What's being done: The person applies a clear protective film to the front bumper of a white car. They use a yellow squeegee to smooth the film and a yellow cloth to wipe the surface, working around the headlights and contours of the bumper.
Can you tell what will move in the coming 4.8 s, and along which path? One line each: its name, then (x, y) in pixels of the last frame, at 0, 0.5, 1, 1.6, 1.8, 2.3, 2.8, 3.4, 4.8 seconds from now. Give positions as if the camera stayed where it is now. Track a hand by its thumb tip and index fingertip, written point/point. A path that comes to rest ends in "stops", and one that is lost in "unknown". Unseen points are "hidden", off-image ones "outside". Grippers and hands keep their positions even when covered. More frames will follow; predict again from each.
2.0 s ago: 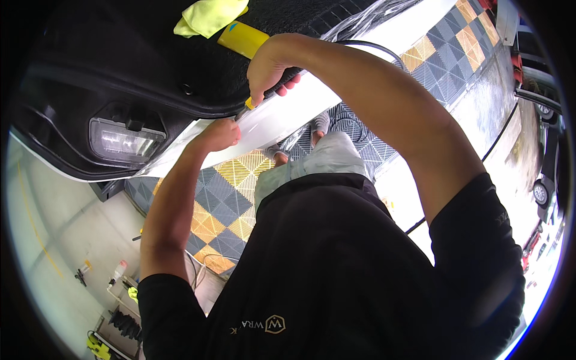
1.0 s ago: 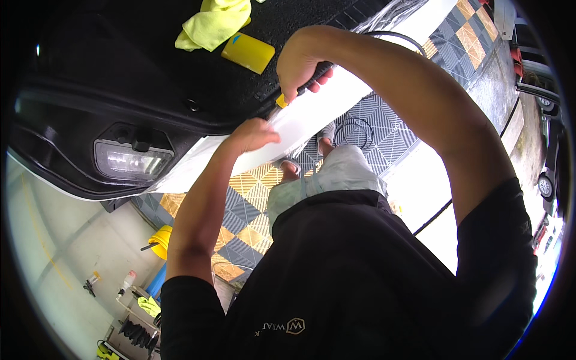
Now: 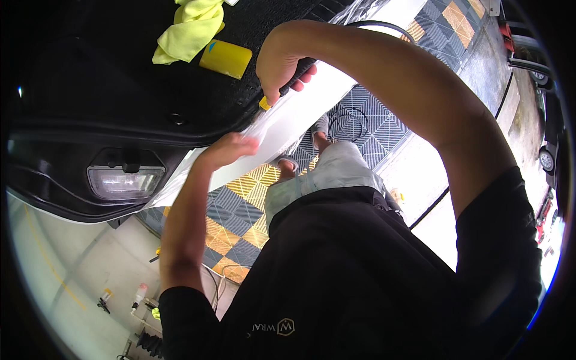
black and yellow spray nozzle with hose: (284, 87) (277, 89) (271, 89) (275, 89) (270, 91) (264, 100) (256, 108) (252, 104) (324, 251)
clear protective film: (282, 117) (282, 117) (282, 117) (282, 117) (282, 117) (282, 117) (282, 117) (282, 117) (270, 108)
left hand: (256, 151)/(258, 146) (252, 153)/(253, 147) (237, 168)/(236, 163) (260, 148)/(261, 139) (245, 161)/(245, 152) (239, 165)/(235, 162) (241, 168)/(224, 173) (237, 164)/(236, 163) (215, 138)/(218, 137)
right hand: (269, 99)/(288, 93) (262, 106)/(277, 99) (256, 109)/(273, 98) (261, 106)/(278, 96) (258, 108)/(274, 99) (250, 119)/(269, 112) (247, 121)/(252, 118) (248, 114)/(265, 110) (315, 244)/(319, 221)

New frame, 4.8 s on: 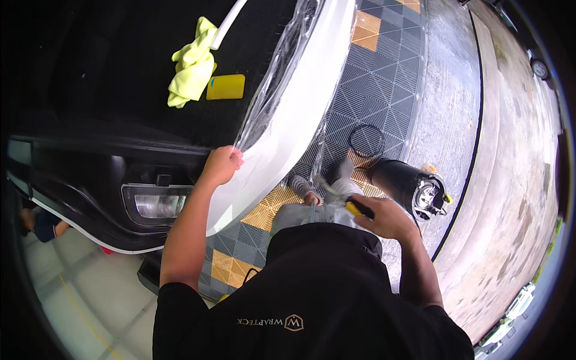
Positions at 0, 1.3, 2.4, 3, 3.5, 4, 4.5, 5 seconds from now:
large yellow squeegee with blue logo: (226, 87) (217, 72) (277, 169) (295, 137) (269, 176) (297, 135) (271, 177) (260, 176)
black and yellow spray nozzle with hose: (364, 210) (421, 199) stops
clear protective film: (273, 112) (256, 134) (260, 130) (262, 124) (263, 123) (265, 124) (264, 127) (260, 132)
left hand: (236, 155)/(239, 157) (240, 158)/(243, 155) (241, 159)/(243, 148) (245, 145)/(250, 137) (248, 149)/(252, 140) (246, 146)/(250, 137) (245, 145)/(249, 137) (242, 156)/(244, 144)
right hand: (357, 219)/(353, 195) (227, 87)/(226, 73) (270, 187)/(263, 176) (299, 135)/(307, 136) (268, 174)/(276, 178) (299, 134)/(306, 138) (268, 177)/(275, 177) (260, 178)/(268, 181)

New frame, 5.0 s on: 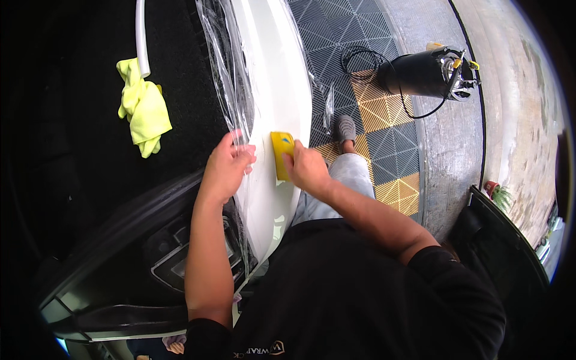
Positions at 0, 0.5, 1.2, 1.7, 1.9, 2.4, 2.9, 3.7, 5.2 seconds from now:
large yellow squeegee with blue logo: (284, 156) (291, 133) (284, 94) (278, 92) (268, 94) (272, 70) (284, 146) (272, 158) (279, 137)
clear protective film: (248, 110) (248, 108) (245, 90) (241, 87) (242, 86) (243, 79) (243, 97) (243, 101) (238, 95)
left hand: (248, 148)/(242, 135) (234, 154)/(238, 143) (231, 115)/(225, 108) (207, 118)/(206, 116) (215, 116)/(210, 112) (238, 105)/(229, 106) (226, 144)/(221, 140) (220, 145)/(212, 148) (225, 103)/(219, 104)
right hand: (285, 156)/(295, 154) (292, 130)/(301, 133) (285, 95)/(295, 97) (279, 95)/(285, 92) (273, 99)/(277, 99) (276, 73)/(281, 74) (277, 148)/(280, 144) (266, 156)/(268, 151) (280, 130)/(280, 130)

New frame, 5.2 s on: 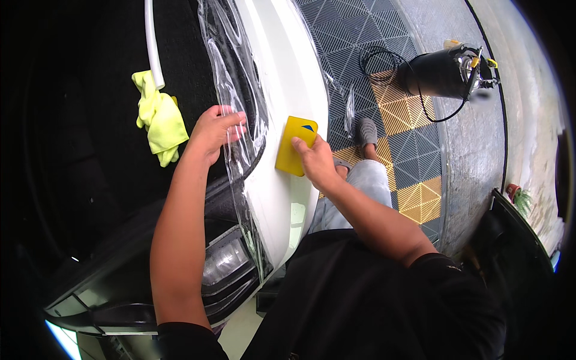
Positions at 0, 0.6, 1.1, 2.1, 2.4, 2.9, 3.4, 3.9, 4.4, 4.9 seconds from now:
yellow microfiber cloth: (161, 120) (161, 120) (161, 120) (161, 120) (161, 120) (158, 125) (133, 136) (295, 200) (267, 33) (293, 225)
large yellow squeegee with blue logo: (296, 146) (295, 99) (291, 145) (255, 218) (294, 96) (281, 115) (293, 218) (436, 121) (479, 150) (439, 177)
clear protective film: (250, 108) (242, 94) (234, 85) (252, 103) (255, 110) (238, 116) stops
left hand: (240, 115)/(235, 114) (240, 114)/(237, 114) (243, 110)/(240, 108) (240, 109)/(238, 106) (237, 107)/(235, 107) (175, 108)/(158, 101) (88, 125)/(90, 127) (314, 221)/(304, 220) (290, 32)/(275, 38) (305, 228)/(300, 228)
right hand: (297, 139)/(298, 138) (287, 91)/(295, 94) (285, 130)/(292, 123) (268, 210)/(271, 208) (294, 99)/(301, 103) (292, 132)/(287, 118) (305, 215)/(302, 208) (440, 132)/(434, 119) (481, 156)/(477, 143) (442, 184)/(437, 171)

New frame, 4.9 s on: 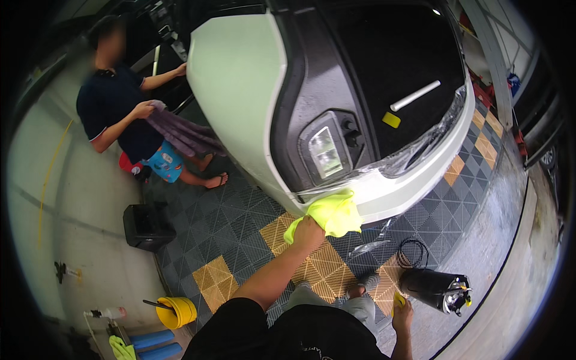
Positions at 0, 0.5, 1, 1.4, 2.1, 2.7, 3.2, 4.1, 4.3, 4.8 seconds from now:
yellow microfiber cloth: (330, 214) (263, 309) (284, 313) (281, 299) (385, 188) (369, 202) (289, 225) (404, 188) (349, 213) (301, 237)
large yellow squeegee with blue logo: (400, 300) (369, 217) (376, 208) (380, 199) (430, 257) (441, 230) (380, 197) (441, 209) (398, 200) (375, 204)
left hand: (322, 226)/(317, 223) (261, 301)/(261, 300) (279, 311)/(275, 311) (276, 299)/(276, 301) (393, 212)/(394, 196) (376, 221)/(382, 205) (301, 241)/(300, 224) (407, 203)/(410, 189) (349, 228)/(356, 216) (304, 249)/(307, 241)
right hand: (397, 304)/(401, 296) (366, 228)/(361, 216) (380, 214)/(377, 200) (380, 209)/(377, 198) (429, 264)/(431, 254) (441, 232)/(443, 226) (380, 207)/(377, 194) (444, 201)/(443, 200) (405, 191)/(404, 192) (378, 197)/(378, 196)

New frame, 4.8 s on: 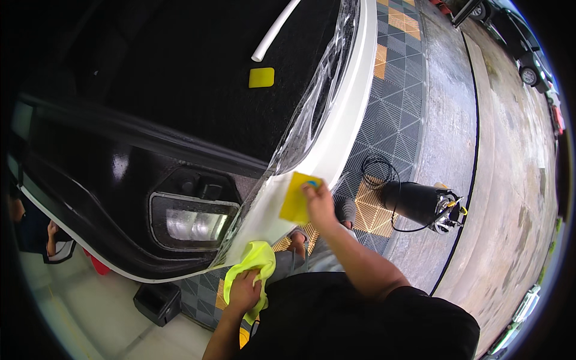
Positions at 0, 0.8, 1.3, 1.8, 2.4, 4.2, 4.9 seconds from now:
yellow microfiber cloth: (251, 272) (252, 267) (278, 214) (324, 153) (245, 281) (309, 163) (249, 251)
large yellow squeegee with blue logo: (301, 198) (272, 209) (346, 205) (407, 229) (311, 180) (418, 196) (354, 187)
left hand: (261, 282)/(258, 271) (257, 274)/(254, 263) (294, 224)/(292, 202) (346, 152)/(344, 131) (233, 285)/(233, 274) (330, 181)/(322, 159) (264, 261)/(257, 247)
right hand: (300, 188)/(300, 184) (284, 189)/(289, 187) (353, 196)/(351, 194) (414, 223)/(414, 217) (296, 186)/(301, 186) (419, 191)/(419, 191) (361, 199)/(356, 189)

